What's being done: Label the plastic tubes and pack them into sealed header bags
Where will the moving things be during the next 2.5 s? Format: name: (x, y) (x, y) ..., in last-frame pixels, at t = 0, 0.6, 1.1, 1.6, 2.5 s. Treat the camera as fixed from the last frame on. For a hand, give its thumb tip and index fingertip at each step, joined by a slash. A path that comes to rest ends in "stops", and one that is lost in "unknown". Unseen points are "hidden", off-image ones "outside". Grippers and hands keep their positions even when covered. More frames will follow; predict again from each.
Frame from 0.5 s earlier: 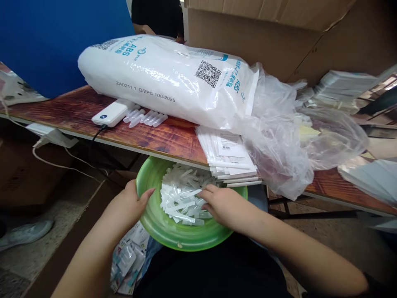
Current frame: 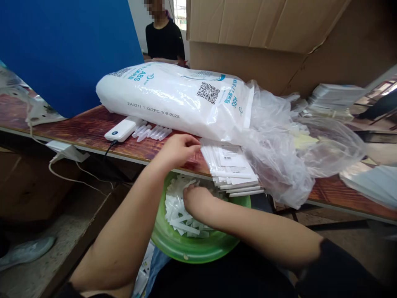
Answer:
small translucent plastic tube: hidden (194, 207) (263, 191) (239, 171) hidden
clear bag with white barcode header: (234, 163) (238, 166) (241, 159) (238, 153) (189, 151)
left hand: (201, 148)/(200, 148) (229, 167)/(227, 167) (231, 169)/(230, 165) (217, 163)/(219, 155) (186, 167)/(184, 160)

